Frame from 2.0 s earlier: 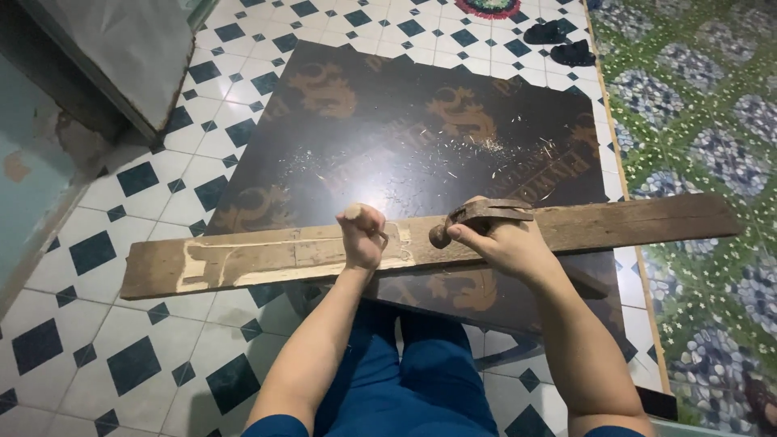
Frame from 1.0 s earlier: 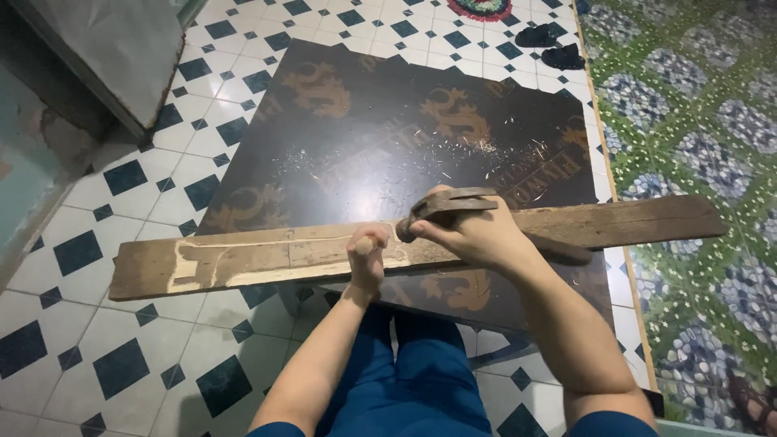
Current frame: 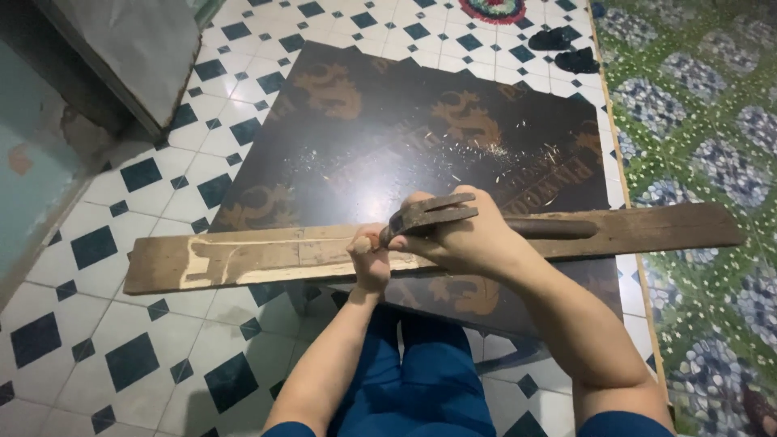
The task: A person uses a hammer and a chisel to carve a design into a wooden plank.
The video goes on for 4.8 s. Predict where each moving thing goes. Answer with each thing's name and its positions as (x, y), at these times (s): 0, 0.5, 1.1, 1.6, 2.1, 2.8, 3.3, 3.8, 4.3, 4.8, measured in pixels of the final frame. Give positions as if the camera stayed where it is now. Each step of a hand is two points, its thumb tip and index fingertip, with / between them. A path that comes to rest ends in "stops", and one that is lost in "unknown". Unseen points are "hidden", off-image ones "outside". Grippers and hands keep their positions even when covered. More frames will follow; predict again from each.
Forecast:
claw hammer with dark handle: (455, 218) (452, 215) (463, 211) (487, 201) (486, 225) (489, 233) (490, 232) (492, 232) (477, 179) (475, 192)
wooden-handled chisel: (367, 246) (366, 246) (384, 238) (388, 191) (375, 206) (378, 203) (381, 213) (392, 205) (395, 212) (403, 216)
left hand: (337, 238)/(379, 241) (359, 242)/(372, 240) (362, 224)/(403, 215) (385, 182)/(398, 197) (394, 206)/(389, 199) (394, 207)/(392, 202) (400, 212)/(395, 209) (404, 204)/(403, 205) (399, 210)/(405, 208) (400, 196)/(416, 221)
right hand: (391, 238)/(411, 216) (385, 237)/(410, 221) (382, 225)/(414, 219) (413, 199)/(431, 206) (447, 209)/(470, 223) (449, 217)/(476, 226) (450, 219)/(473, 229) (446, 217)/(473, 228) (423, 192)/(443, 166) (418, 196)/(437, 179)

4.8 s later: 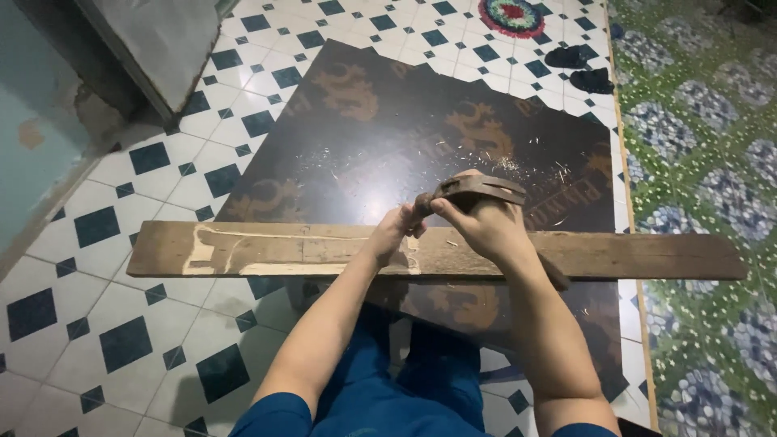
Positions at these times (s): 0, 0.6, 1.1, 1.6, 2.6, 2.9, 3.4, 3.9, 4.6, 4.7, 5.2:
claw hammer with dark handle: (486, 204) (486, 205) (507, 194) (493, 183) (488, 143) (488, 145) (484, 137) (481, 134) (512, 209) (525, 216) (528, 251)
wooden-handled chisel: (410, 221) (408, 225) (390, 213) (386, 186) (404, 192) (400, 191) (404, 195) (409, 197) (442, 275) (444, 274) (379, 208)
left hand: (409, 201)/(422, 227) (406, 205)/(422, 225) (393, 197)/(399, 213) (385, 165)/(395, 184) (409, 178)/(413, 197) (406, 180)/(410, 199) (410, 185)/(413, 204) (418, 191)/(417, 207) (455, 267)/(447, 259) (464, 282)/(456, 273) (383, 201)/(385, 195)
right hand: (429, 203)/(449, 187) (420, 209)/(449, 196) (437, 203)/(460, 196) (427, 189)/(448, 180) (414, 150)/(438, 156) (420, 160)/(443, 165) (408, 144)/(435, 152) (403, 137)/(432, 150) (423, 214)/(468, 223) (458, 224)/(488, 233) (492, 244)/(501, 274)

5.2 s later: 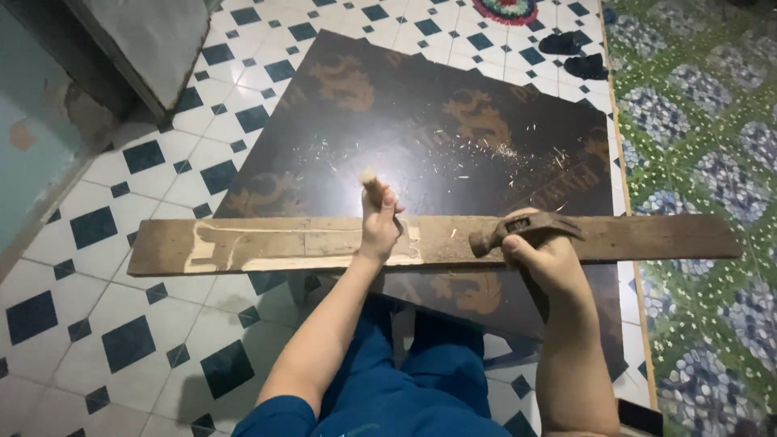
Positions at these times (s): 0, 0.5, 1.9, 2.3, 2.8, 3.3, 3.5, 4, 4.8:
claw hammer with dark handle: (532, 237) (502, 198) (518, 249) (520, 267) (508, 240) (470, 181) (477, 180) (469, 176) (489, 193)
wooden-handled chisel: (380, 200) (370, 209) (369, 218) (358, 200) (380, 213) (391, 219) (403, 215) (404, 212) (405, 221)
left hand: (384, 193)/(385, 187) (382, 202)/(377, 200) (384, 202)/(381, 208) (350, 186)/(366, 194) (382, 209)/(394, 215) (411, 211)/(405, 218) (424, 205)/(416, 205) (420, 206)/(411, 207) (424, 227)/(415, 216)
right hand: (496, 231)/(505, 260) (450, 211)/(454, 189) (452, 251)/(472, 256) (481, 265)/(498, 293) (452, 241)/(474, 225) (398, 184)/(418, 182) (393, 183)/(412, 178) (394, 185)/(417, 183) (415, 198)/(435, 193)

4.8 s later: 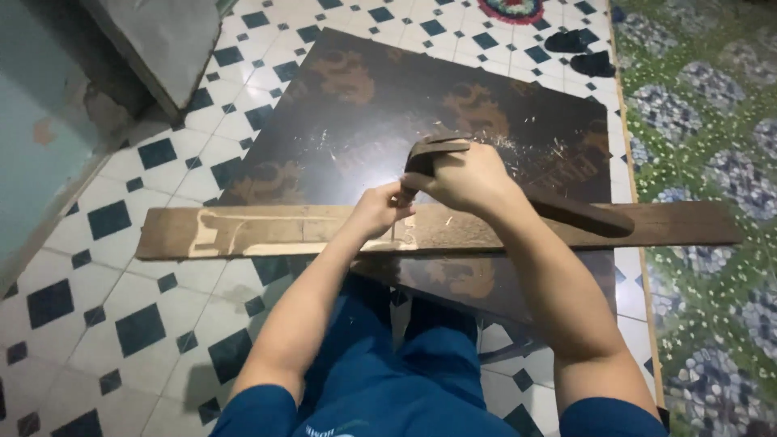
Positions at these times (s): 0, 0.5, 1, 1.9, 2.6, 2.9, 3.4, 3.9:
claw hammer with dark handle: (474, 172) (484, 177) (467, 176) (480, 199) (491, 194) (451, 190) (488, 223) (498, 220)
wooden-handled chisel: (399, 206) (368, 161) (397, 209) (395, 209) (390, 204) (392, 206) (361, 202) (375, 207)
left hand: (418, 212)/(410, 202) (389, 166)/(374, 160) (415, 215)/(409, 208) (409, 205)/(406, 201) (404, 213)/(401, 203) (405, 210)/(399, 205) (381, 200)/(376, 200) (394, 209)/(388, 201)
right hand: (402, 177)/(423, 174) (409, 184)/(437, 171) (400, 183)/(425, 166) (417, 207)/(443, 197) (425, 201)/(448, 184) (383, 184)/(408, 177) (427, 231)/(452, 227) (439, 220)/(458, 217)

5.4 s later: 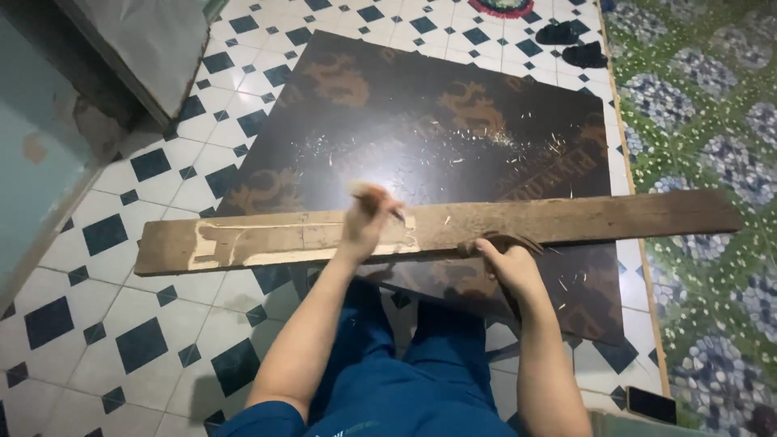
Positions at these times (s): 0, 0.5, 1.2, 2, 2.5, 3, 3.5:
claw hammer with dark handle: (507, 257) (510, 262) (512, 253) (529, 280) (502, 269) (500, 302) (495, 306)
wooden-handled chisel: (378, 202) (396, 210) (423, 225) (426, 277) (415, 269) (430, 254) (419, 259)
left hand: (398, 203)/(395, 202) (420, 214)/(405, 209) (441, 230)/(432, 219) (442, 279)/(437, 278) (435, 281)/(427, 270) (446, 257)/(442, 252) (430, 252)/(427, 249)
right hand: (473, 241)/(487, 280) (482, 249)/(489, 281) (465, 246)/(485, 224) (505, 262)/(510, 267) (473, 261)/(478, 248) (463, 309)/(477, 297) (469, 297)/(477, 277)

